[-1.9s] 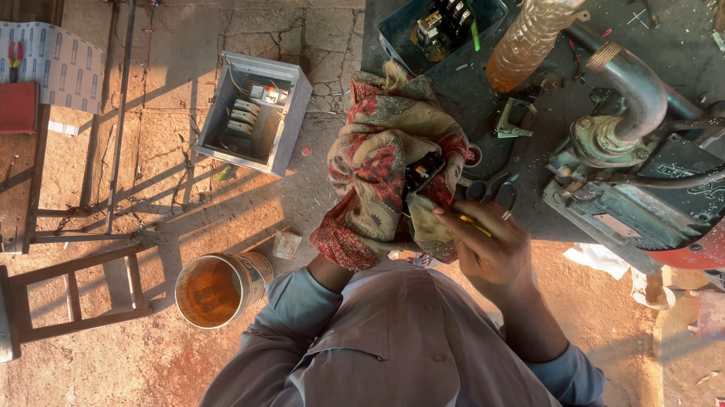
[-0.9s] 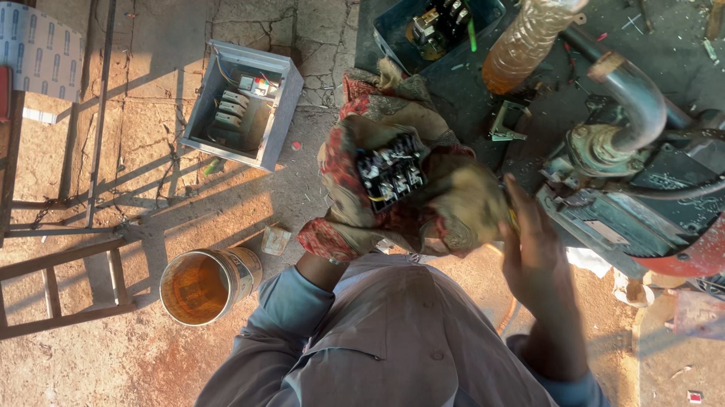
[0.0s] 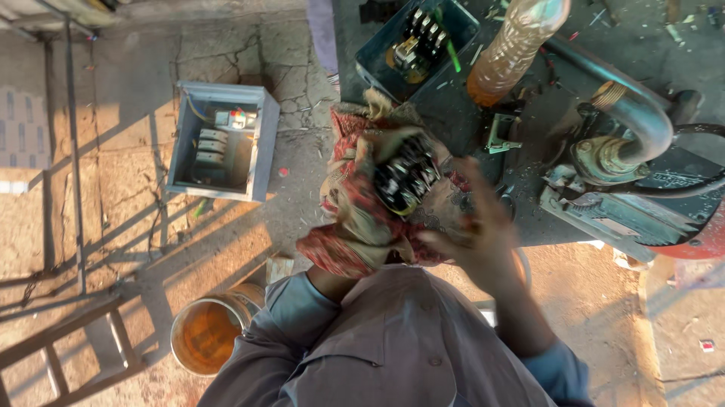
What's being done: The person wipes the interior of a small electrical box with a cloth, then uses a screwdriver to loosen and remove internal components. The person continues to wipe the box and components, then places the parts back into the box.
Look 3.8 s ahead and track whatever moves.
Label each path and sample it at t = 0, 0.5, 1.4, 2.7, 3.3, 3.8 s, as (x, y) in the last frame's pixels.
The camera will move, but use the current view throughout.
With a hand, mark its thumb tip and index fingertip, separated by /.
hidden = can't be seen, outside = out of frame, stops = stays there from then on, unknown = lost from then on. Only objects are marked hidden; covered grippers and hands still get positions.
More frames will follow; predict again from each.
red and beige patterned cloth: (365, 198) (352, 170) (385, 169) (395, 161) (388, 143) (422, 98)
black contactor block with metal terminals: (406, 175) (415, 179) (465, 99) (427, 62) stops
small yellow screwdriver: (522, 243) (445, 211) (478, 125) (498, 149) (451, 106) (451, 106)
left hand: (362, 154)/(397, 140) (369, 139)/(406, 130) (365, 145)/(394, 135) (368, 153)/(391, 147) (361, 144)/(378, 148) (283, 122)/(291, 136)
right hand: (424, 242)/(470, 168) (397, 213)/(432, 136) (443, 123)/(481, 84) (502, 146)/(505, 133) (395, 160)/(394, 147) (522, 96)/(527, 72)

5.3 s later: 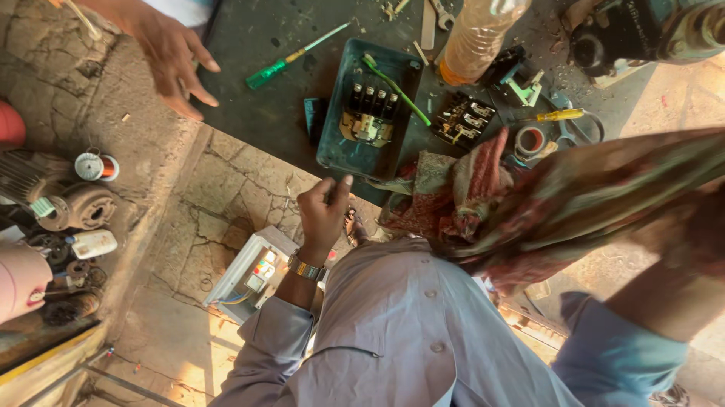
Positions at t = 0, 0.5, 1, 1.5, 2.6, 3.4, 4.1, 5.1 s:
red and beige patterned cloth: (555, 203) (501, 201) (497, 195) (513, 182) (615, 195) (543, 204) (505, 189) (492, 183)
small dark blue electrical box: (369, 111) (348, 110) (344, 118) (346, 123) (373, 123) (415, 138) (387, 128) (387, 100)
left hand: (353, 180)/(340, 203) (334, 168)/(333, 191) (314, 159)/(309, 177) (337, 144)/(328, 151) (404, 91)/(395, 38) (453, 128)/(479, 68) (431, 113)/(452, 57) (443, 82)/(443, 40)
right hand: (694, 222)/outside (568, 176)/(584, 145) (471, 199)/(479, 182) (434, 152)/(442, 120) (601, 183)/(637, 143) (476, 157)/(490, 132) (433, 178)/(434, 157) (418, 175)/(418, 158)

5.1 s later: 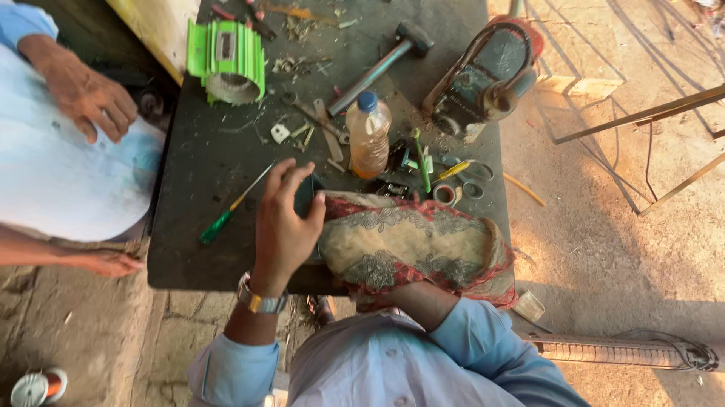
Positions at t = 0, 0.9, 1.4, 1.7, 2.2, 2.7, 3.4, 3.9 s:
red and beige patterned cloth: (413, 249) (432, 239) (434, 243) (428, 254) (437, 255) (423, 253) stops
small dark blue electrical box: (308, 209) (332, 213) (336, 203) (334, 205) (329, 240) (329, 236) (332, 225) (331, 225)
left hand: (320, 190)/(310, 163) (351, 232)/(322, 179) (350, 213)/(330, 175) (342, 204)/(326, 174) (341, 205)/(338, 181) (341, 206)/(337, 178) stops
right hand: (350, 263)/(345, 248) (353, 237)/(351, 224) (359, 241)/(356, 230) (378, 267)/(375, 256) (370, 267)/(369, 258) (359, 256)/(356, 244) (351, 273)/(343, 252) (353, 297)/(347, 284)

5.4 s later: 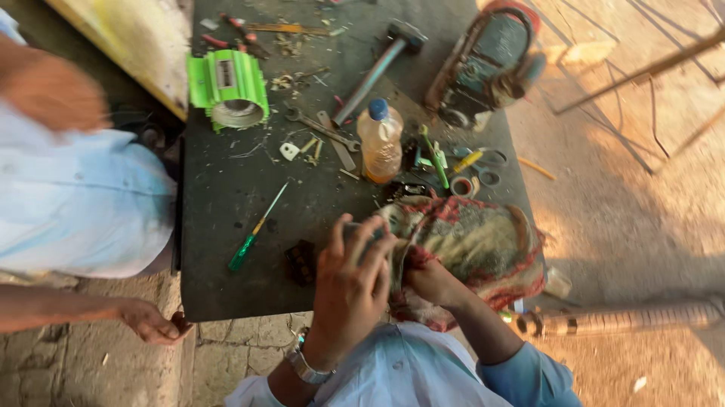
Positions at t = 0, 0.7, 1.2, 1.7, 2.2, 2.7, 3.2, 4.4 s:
small dark blue electrical box: (368, 243) (384, 243) (388, 255) (375, 245) (390, 227) (388, 230) (384, 228) (391, 226)
left hand: (384, 264)/(391, 236) (403, 267)/(408, 240) (397, 263)/(371, 212) (362, 240)/(360, 194) (384, 229)/(394, 197) (382, 235)/(393, 199) (381, 240)/(385, 196) (415, 228)/(380, 185)
right hand: (399, 276)/(385, 257) (415, 265)/(405, 266) (448, 244)/(417, 224) (445, 233)/(440, 224) (388, 282)/(384, 265) (391, 293)/(392, 270) (392, 292)/(397, 284) (387, 273)/(388, 249)

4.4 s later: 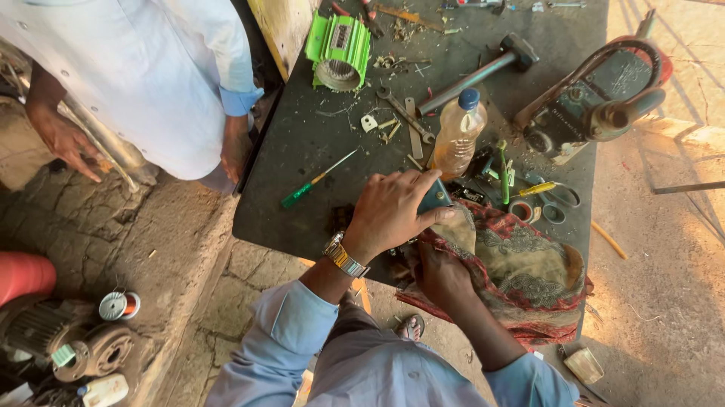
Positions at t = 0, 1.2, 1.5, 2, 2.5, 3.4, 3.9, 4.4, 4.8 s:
red and beige patterned cloth: (507, 269) (503, 270) (502, 261) (503, 257) (500, 243) (496, 246) (502, 258) (497, 256) (494, 255)
small dark blue electrical box: (428, 207) (427, 207) (429, 196) (436, 190) (443, 180) (442, 175) (434, 191) (425, 190) (420, 189)
left hand: (450, 215)/(432, 167) (450, 212)/(436, 167) (450, 203)/(433, 159) (455, 203)/(440, 162) (462, 192)/(441, 158) (461, 185)/(438, 148) (452, 200)/(432, 157) (446, 197)/(428, 158) (442, 196)/(425, 154)
right hand: (410, 259)/(419, 238) (395, 278)/(401, 242) (411, 266)/(407, 241) (415, 263)/(425, 245) (420, 255)/(420, 241) (416, 256)/(421, 228) (383, 279)/(394, 251) (394, 263)/(397, 247) (393, 258)/(398, 242)

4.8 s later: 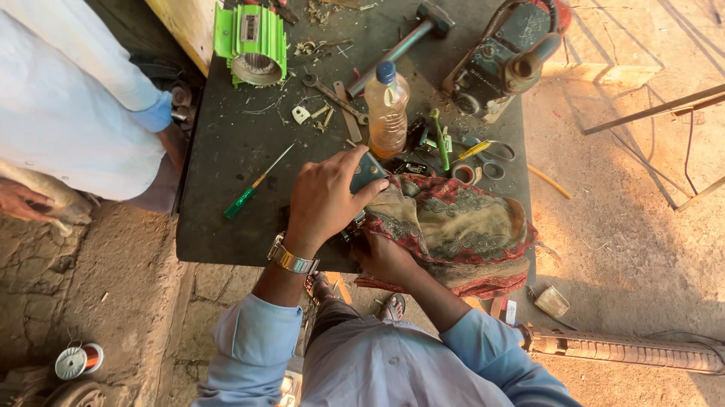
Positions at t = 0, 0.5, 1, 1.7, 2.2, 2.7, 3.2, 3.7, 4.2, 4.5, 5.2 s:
right hand: (355, 255)/(358, 238) (354, 254)/(351, 230) (352, 257)/(350, 237) (357, 261)/(361, 246) (377, 275)/(378, 240) (358, 274)/(356, 254) (344, 259)/(341, 232) (338, 273)/(336, 225) (350, 256)/(353, 233) (352, 266)/(343, 225) (359, 282)/(347, 241)

